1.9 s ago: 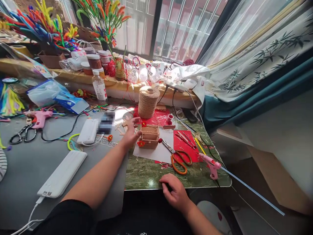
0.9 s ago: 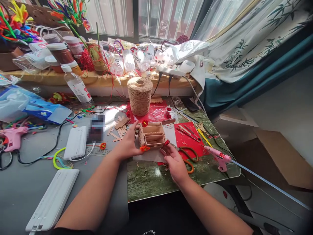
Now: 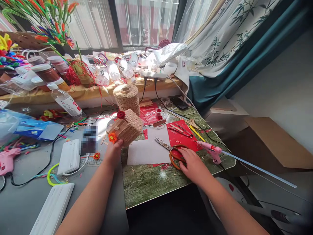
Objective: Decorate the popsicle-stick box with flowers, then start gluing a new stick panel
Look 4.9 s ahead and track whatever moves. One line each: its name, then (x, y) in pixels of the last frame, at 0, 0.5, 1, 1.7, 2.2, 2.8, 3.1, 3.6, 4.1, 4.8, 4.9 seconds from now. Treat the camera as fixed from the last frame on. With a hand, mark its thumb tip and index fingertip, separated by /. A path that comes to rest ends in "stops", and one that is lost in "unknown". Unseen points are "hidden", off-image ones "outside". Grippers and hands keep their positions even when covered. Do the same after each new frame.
popsicle-stick box with flowers: (126, 127) (140, 136) (147, 144) (149, 147) (148, 147) (146, 146) (147, 146) (147, 146) (144, 144) stops
orange-handled scissors: (172, 150) (175, 150) (178, 145) stops
dark red pipe-cleaner rose: (159, 117) (159, 117) (159, 117) (159, 117) (157, 116) (166, 131) (159, 131) (158, 129) (170, 142) (167, 158) (168, 160)
left hand: (123, 139)/(118, 124) (139, 151)/(127, 126) (144, 160)/(136, 130) (140, 165)/(135, 132) (141, 164)/(138, 134) (140, 162)/(137, 133) (141, 161)/(138, 133) (141, 160)/(140, 134) (137, 162)/(132, 131) (112, 133)/(112, 135) (113, 133)/(115, 137)
right hand: (182, 161)/(176, 149) (185, 161)/(183, 154) (187, 156)/(184, 150) (157, 120)/(159, 117) (157, 120)/(158, 118) (164, 136)/(165, 132) (157, 136)/(156, 132) (156, 133)/(156, 130) (169, 148)/(171, 143) (165, 163)/(166, 160) (165, 164)/(166, 158)

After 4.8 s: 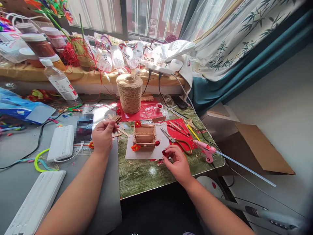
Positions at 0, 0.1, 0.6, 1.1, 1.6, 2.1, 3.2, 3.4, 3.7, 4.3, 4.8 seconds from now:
popsicle-stick box with flowers: (145, 137) (145, 137) (145, 137) (145, 137) (145, 137) (148, 138) (144, 141) (144, 141) (144, 140) (143, 136) (140, 131)
dark red pipe-cleaner rose: (165, 153) (165, 154) (162, 152) (159, 155) (151, 159) (153, 158) (151, 160) (151, 162) (154, 160) (158, 157) (170, 147)
left hand: (113, 121)/(112, 124) (115, 122)/(115, 127) (137, 153)/(131, 120) (134, 145)/(131, 121) (134, 140)/(131, 138) (138, 145)/(133, 144) (132, 128)/(132, 131) (130, 126)/(132, 129) (131, 153)/(133, 123) (137, 151)/(137, 126) (125, 129)/(137, 123)
right hand: (165, 157)/(166, 153) (165, 157)/(166, 152) (164, 156)/(164, 150) (163, 155)/(162, 150) (153, 158)/(155, 144) (155, 155)/(159, 142) (152, 158)/(156, 146) (152, 158)/(156, 146) (156, 158)/(158, 146) (157, 155)/(157, 139) (167, 146)/(165, 137)

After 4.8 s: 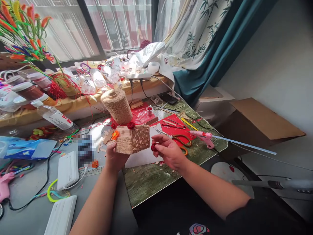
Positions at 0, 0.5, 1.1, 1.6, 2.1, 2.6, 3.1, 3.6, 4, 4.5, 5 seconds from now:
popsicle-stick box with flowers: (133, 139) (134, 135) (118, 135) (132, 143) (145, 140) (143, 147) (145, 144) (138, 140) (128, 138) (129, 138) (129, 135)
dark red pipe-cleaner rose: (154, 148) (153, 143) (154, 140) (149, 155) (157, 151) (154, 159) (157, 158) (153, 160) stops
right hand: (155, 147)/(153, 139) (156, 144)/(155, 138) (157, 141)/(157, 135) (149, 158)/(147, 141) (156, 150)/(157, 142) (154, 162)/(153, 157) (155, 163)/(153, 158) (155, 163)/(152, 157) (154, 161)/(152, 156) (155, 159)/(154, 154) (156, 161)/(154, 157)

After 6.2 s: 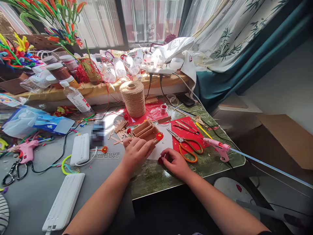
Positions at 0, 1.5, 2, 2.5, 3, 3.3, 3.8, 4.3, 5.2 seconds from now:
popsicle-stick box with flowers: (146, 133) (144, 138) (144, 138) (144, 138) (144, 139) (145, 132) (162, 134) (149, 143) (146, 147)
dark red pipe-cleaner rose: (161, 160) (144, 154) (146, 153) (167, 131) (163, 129) stops
left hand: (151, 147)/(153, 142) (141, 157)/(144, 155) (140, 153)/(141, 148) (126, 128)/(128, 129) (127, 126)/(136, 132) (120, 128)/(130, 131) (149, 151)/(153, 148) (117, 126)/(118, 128) (121, 128)/(127, 134)
right hand: (162, 159)/(162, 156) (145, 154)/(146, 153) (148, 157)/(147, 152) (167, 131)/(169, 128) (152, 163)/(158, 145) (154, 147)/(161, 129) (176, 128)/(166, 125) (155, 133)/(152, 130) (175, 158)/(174, 151)

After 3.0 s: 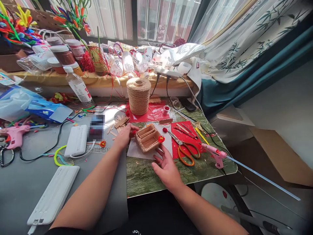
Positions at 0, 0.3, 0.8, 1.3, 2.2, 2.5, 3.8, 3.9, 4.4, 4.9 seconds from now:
popsicle-stick box with flowers: (148, 138) (152, 131) (166, 135) (152, 143) (148, 146) stops
red flower with yellow center: (128, 113) (128, 113) (128, 113) (128, 113) (128, 113) (128, 113) (124, 109) (125, 111) (115, 112) (147, 133)
left hand: (131, 123)/(138, 130) (126, 124)/(134, 128) (153, 151)/(157, 148) (122, 121)/(122, 124) (126, 124)/(130, 131) (124, 124)/(128, 132) (128, 112)/(125, 112) (130, 114)/(126, 113) (118, 113)/(118, 112) (145, 139)/(146, 134)
right hand: (153, 163)/(160, 145) (159, 147)/(166, 130) (181, 131)/(171, 127) (160, 134)/(156, 130) (176, 160)/(176, 153) (176, 164)/(173, 157) (181, 163)/(178, 160) (181, 163)/(179, 160) (182, 162)/(179, 158) (184, 154)/(184, 145)

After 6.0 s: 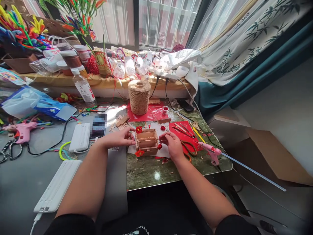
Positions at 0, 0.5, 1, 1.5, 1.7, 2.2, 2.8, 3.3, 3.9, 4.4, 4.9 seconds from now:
popsicle-stick box with flowers: (147, 142) (147, 141) (152, 135) (150, 134) (150, 134) (151, 134) (152, 136) (152, 136) (153, 135) (151, 134) (151, 134)
red flower with yellow center: hidden hidden hidden (175, 144) (176, 143) (173, 134) (178, 116) (178, 122) (171, 132) (183, 122) (177, 120)
left hand: (134, 144)/(138, 134) (135, 148)/(140, 133) (140, 137)/(146, 126) (140, 127)/(143, 124) (144, 130)/(146, 125) (148, 132)/(147, 124) (146, 135)/(146, 124) (147, 136)/(148, 124) (147, 136)/(148, 124) (143, 132)/(145, 123) (146, 131)/(146, 124)
right hand: (166, 134)/(164, 136) (160, 153)/(158, 143) (159, 153)/(160, 142) (184, 153)/(181, 152) (184, 154)/(181, 153) (185, 144)/(182, 142) (167, 122)/(168, 122) (167, 126)/(167, 126) (164, 132)/(165, 130) (169, 125)/(171, 124) (171, 127)/(172, 126)

